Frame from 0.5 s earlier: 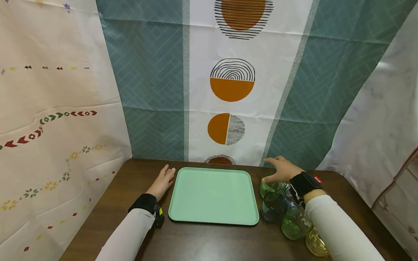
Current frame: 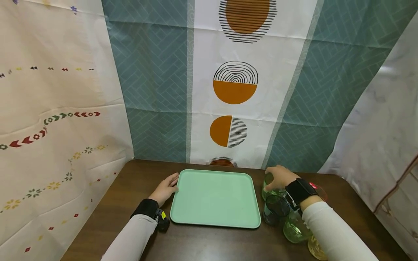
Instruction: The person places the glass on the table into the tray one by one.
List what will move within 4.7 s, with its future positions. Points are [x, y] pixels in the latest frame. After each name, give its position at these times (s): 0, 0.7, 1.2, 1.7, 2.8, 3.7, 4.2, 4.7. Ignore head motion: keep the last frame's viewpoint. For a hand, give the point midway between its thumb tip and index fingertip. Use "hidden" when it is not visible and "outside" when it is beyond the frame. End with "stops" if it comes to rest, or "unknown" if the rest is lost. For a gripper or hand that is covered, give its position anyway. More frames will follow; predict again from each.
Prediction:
green glass: [271, 188] [270, 188] [267, 183] [260, 174] [226, 169] [205, 167] [196, 169] [189, 171]
right hand: [264, 183] [261, 181] [257, 175] [249, 165] [216, 162] [196, 161] [187, 162] [179, 164]

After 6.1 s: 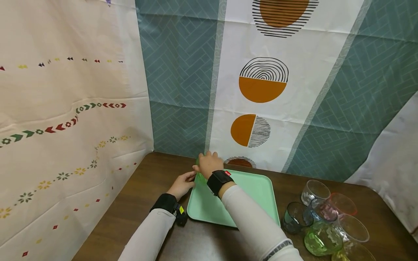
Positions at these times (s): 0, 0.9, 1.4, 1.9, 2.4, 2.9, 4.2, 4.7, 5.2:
right hand: [195, 162] [196, 158] [211, 155] [236, 159] [258, 162] [281, 167] [307, 185] [306, 188] [304, 188]

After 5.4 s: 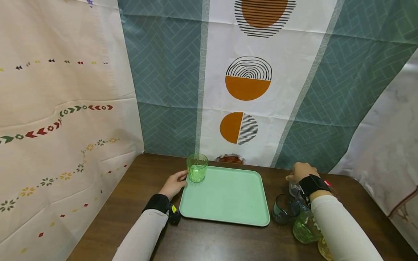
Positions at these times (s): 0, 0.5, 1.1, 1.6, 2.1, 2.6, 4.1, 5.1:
clear glass: [297, 186] [296, 185] [295, 183] [288, 176] [276, 172] [261, 170] [232, 175] [213, 183]
right hand: [290, 182] [289, 181] [288, 174] [281, 166] [268, 161] [252, 161] [222, 170] [201, 177]

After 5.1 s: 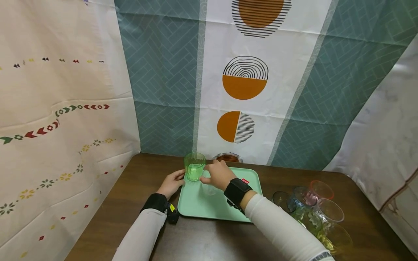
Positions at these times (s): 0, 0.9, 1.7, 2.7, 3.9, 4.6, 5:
clear glass: [211, 181] [194, 187] [190, 186] stops
right hand: [199, 175] [182, 181] [180, 178] [179, 177] [202, 175] [243, 178] [264, 182]

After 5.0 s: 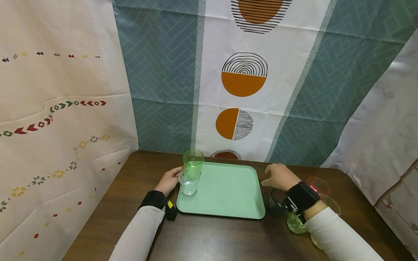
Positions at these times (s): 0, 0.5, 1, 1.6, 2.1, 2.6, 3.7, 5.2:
dark gray glass: [278, 203] [278, 203] [278, 202] [278, 201] [277, 200] [276, 199] [254, 181] [211, 190]
right hand: [263, 179] [270, 188] [270, 192] [270, 194] [268, 194] [267, 194] [247, 172] [202, 184]

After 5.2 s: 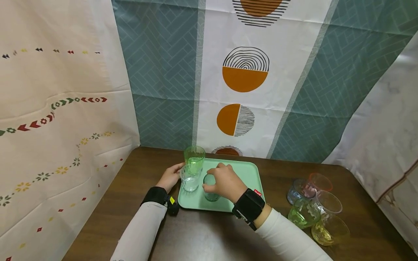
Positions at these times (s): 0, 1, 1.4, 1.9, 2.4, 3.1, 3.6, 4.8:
dark gray glass: [212, 187] [192, 194] [190, 193] stops
right hand: [202, 181] [183, 188] [181, 188] [180, 187] [178, 186] [178, 186] [182, 185] [231, 178]

